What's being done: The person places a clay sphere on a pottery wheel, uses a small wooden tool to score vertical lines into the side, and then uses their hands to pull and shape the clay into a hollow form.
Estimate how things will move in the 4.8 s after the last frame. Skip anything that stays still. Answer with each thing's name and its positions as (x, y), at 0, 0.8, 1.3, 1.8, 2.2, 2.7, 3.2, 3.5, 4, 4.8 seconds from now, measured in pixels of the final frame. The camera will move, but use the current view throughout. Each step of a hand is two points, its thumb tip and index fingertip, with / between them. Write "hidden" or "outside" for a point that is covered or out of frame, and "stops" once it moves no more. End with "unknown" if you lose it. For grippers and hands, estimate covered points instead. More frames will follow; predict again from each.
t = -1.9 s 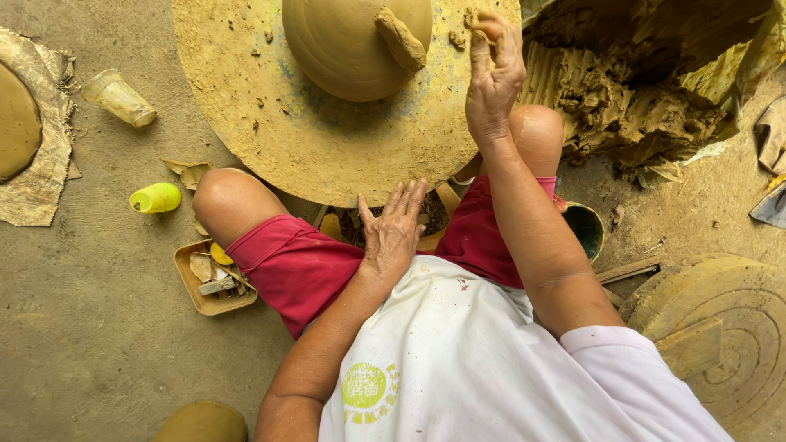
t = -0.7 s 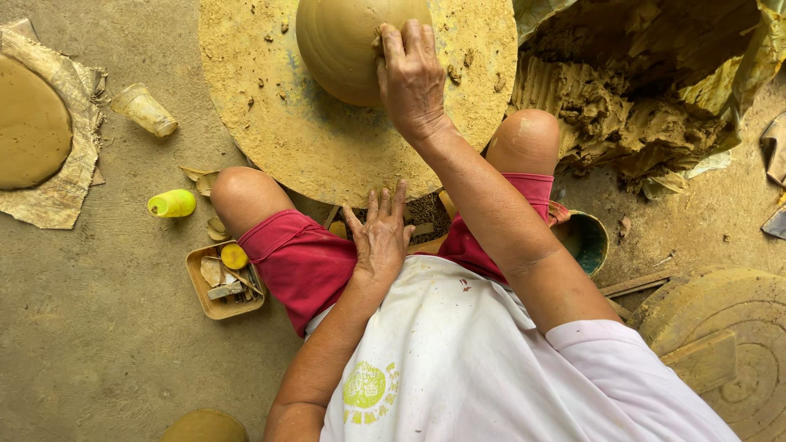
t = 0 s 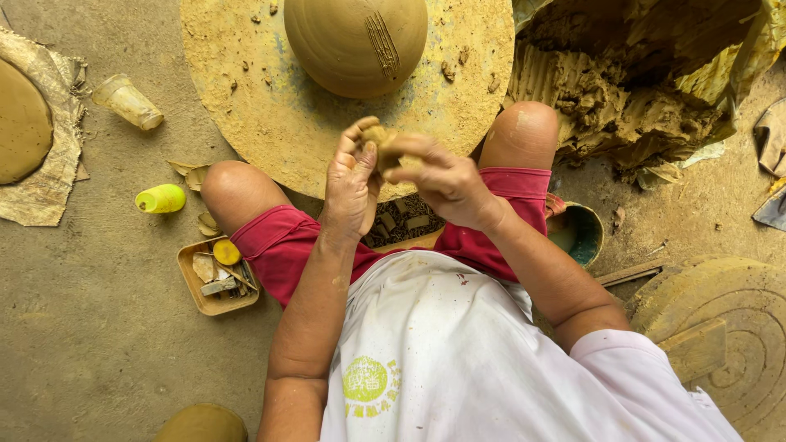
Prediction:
oblong clay handle piece: (382, 147) (381, 30) (393, 43) (388, 42) (383, 31) (377, 35) (373, 37) stops
left hand: (367, 143)/(372, 122) (321, 66)/(311, 42) (393, 31)/(393, 11) (394, 33)/(396, 13) (306, 80)/(261, 67) (370, 107)/(348, 71) (386, 103)/(365, 68) (391, 76)/(340, 53) (384, 69)/(316, 38) (385, 87)/(319, 36)
right hand: (410, 171)/(397, 163) (381, 50)/(393, 34) (392, 58)/(406, 35) (387, 61)/(392, 58) (398, 70)/(400, 59) (402, 74)/(392, 45) (401, 88)/(383, 56) (417, 48)/(413, 20) (408, 47)/(411, 13) (413, 45)/(415, 12)

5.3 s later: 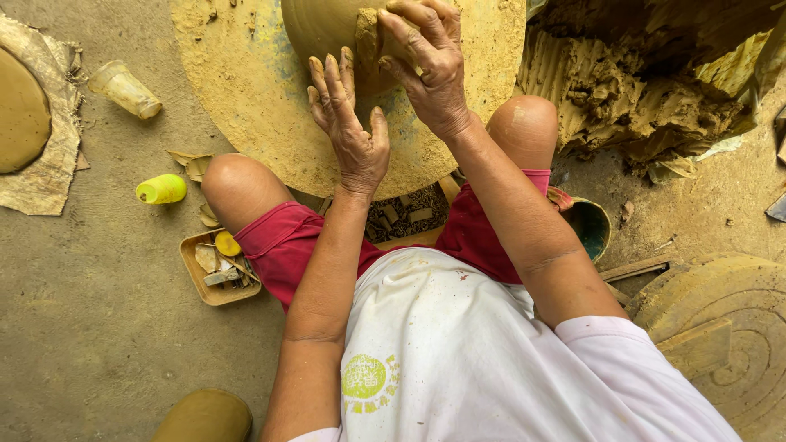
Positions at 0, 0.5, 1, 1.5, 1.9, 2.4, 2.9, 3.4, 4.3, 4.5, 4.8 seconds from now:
left hand: (376, 107)/(328, 61) (364, 92)/(320, 43) (366, 98)/(314, 40) (357, 96)/(313, 45) (348, 110)/(299, 49) (355, 82)/(314, 37) (346, 68)/(322, 10) (339, 60)/outside (347, 27)/outside (344, 40)/outside (331, 77)/(287, 1)
right hand: (379, 59)/(382, 15) (405, 59)/(420, 15) (395, 78)/(406, 35) (402, 75)/(401, 29) (415, 68)/(434, 14) (376, 80)/(384, 29) (382, 69)/(377, 21) (399, 41)/(370, 8) (401, 35)/outside (400, 36)/outside (399, 43)/outside

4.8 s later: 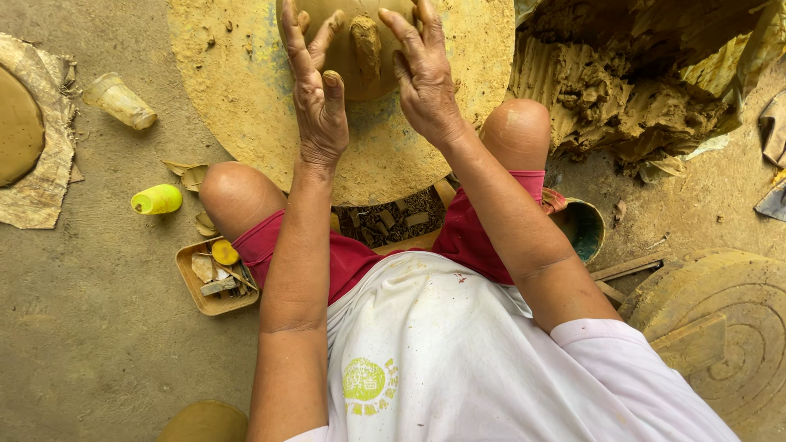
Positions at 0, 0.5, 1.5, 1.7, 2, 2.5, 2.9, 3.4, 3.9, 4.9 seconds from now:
left hand: (336, 82)/(294, 12) (374, 116)/(330, 47) (387, 111)/(337, 41) (378, 116)/(331, 48) (395, 122)/(348, 51) (402, 136)/(358, 67) (402, 139)/(358, 71) (369, 96)/(321, 30) (386, 114)/(339, 47) (385, 91)/(329, 24)
right hand: (399, 53)/(386, 12) (404, 67)/(391, 22) (382, 74)/(383, 30) (394, 74)/(390, 33) (380, 85)/(388, 40) (375, 99)/(385, 54) (382, 102)/(384, 63) (400, 57)/(392, 18) (390, 72)/(382, 33) (395, 57)/(388, 16)

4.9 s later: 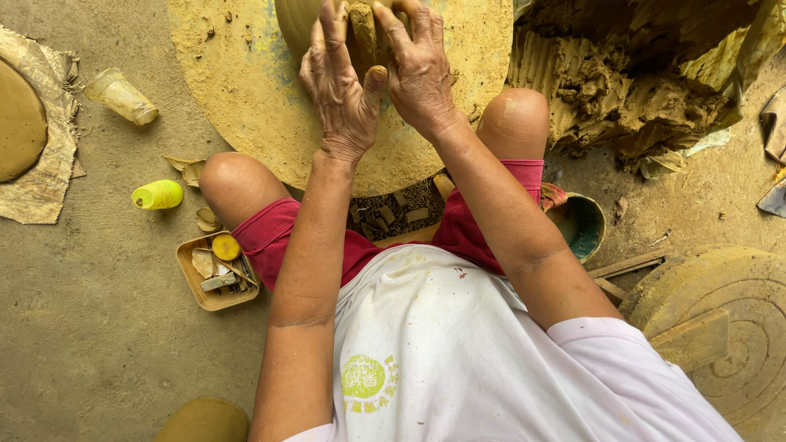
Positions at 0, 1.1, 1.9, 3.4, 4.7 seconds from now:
left hand: (381, 79)/(324, 13) (407, 146)/(360, 90) (412, 216)/(404, 166) (408, 192)/(381, 143) (429, 204)/(412, 157)
right hand: (393, 47)/(384, 6) (387, 97)/(384, 60) (396, 104)/(398, 60) (430, 65)/(426, 4) (431, 65)/outside

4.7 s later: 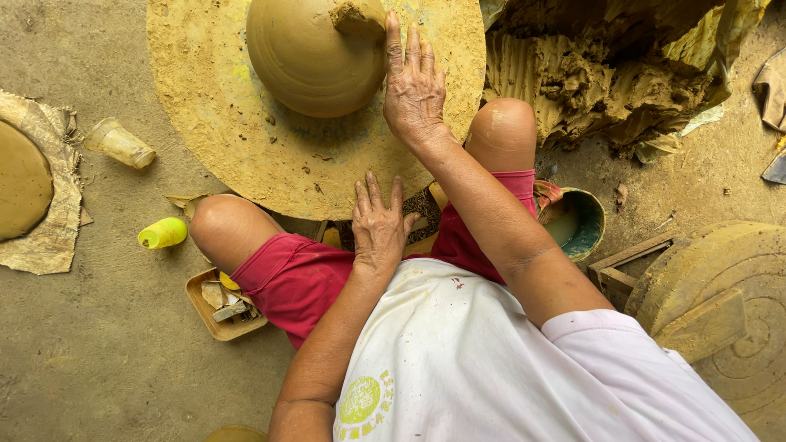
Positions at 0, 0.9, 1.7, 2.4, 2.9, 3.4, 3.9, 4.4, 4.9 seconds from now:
clay-covered pottery wheel: (317, 69) (316, 64) (321, 67) (321, 67) (322, 69) (326, 75) (332, 73) (336, 75) (323, 73)
left hand: (419, 218)/(396, 174) (352, 204)/(315, 168) (357, 208)/(324, 167) (357, 207)/(325, 169) (370, 211)/(338, 173) (414, 231)/(389, 193) (392, 220)/(362, 181) (403, 241)/(374, 185) (288, 107)/(254, 60)
right hand: (406, 80)/(398, 21) (429, 60)/(411, 29) (411, 79)/(387, 17) (426, 59)/(402, 15) (402, 30)/outside (390, 24)/(374, 3) (416, 61)/(412, 53) (425, 59)/(417, 57) outside/(402, 5)

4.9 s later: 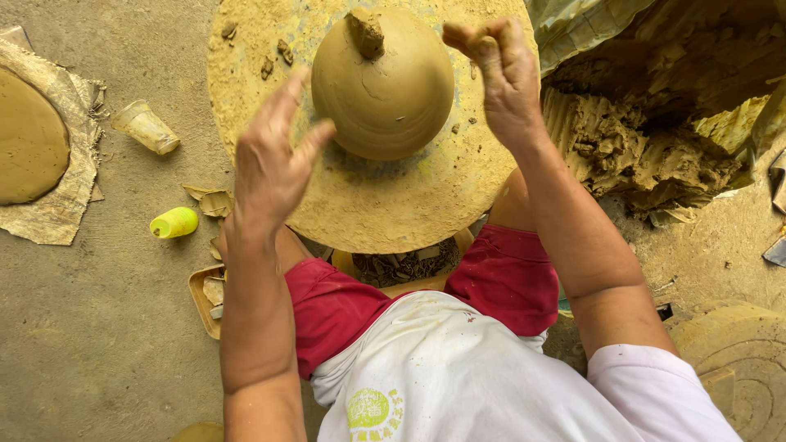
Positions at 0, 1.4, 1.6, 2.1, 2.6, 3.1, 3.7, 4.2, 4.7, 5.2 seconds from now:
clay-covered pottery wheel: (373, 101) (373, 101) (373, 101) (373, 101) (373, 101) (362, 92) (343, 68) stops
left hand: (335, 132)/(307, 78) (342, 44)/(329, 20) (340, 38)/(324, 10) (377, 49)/(355, 14) (273, 38)/(246, 5) (271, 83)/(245, 30) (325, 30)/(319, 13) (327, 40)/(316, 17) (327, 29)/(326, 18) (323, 32)/(320, 17)
right hand: (481, 40)/(468, 46) (377, 28)/(369, 12) outside outside (685, 68)/(687, 77) (632, 78)/(655, 53) (375, 26)/(375, 32) (420, 74)/(392, 32) (417, 88)/(382, 44) (414, 93)/(378, 50)

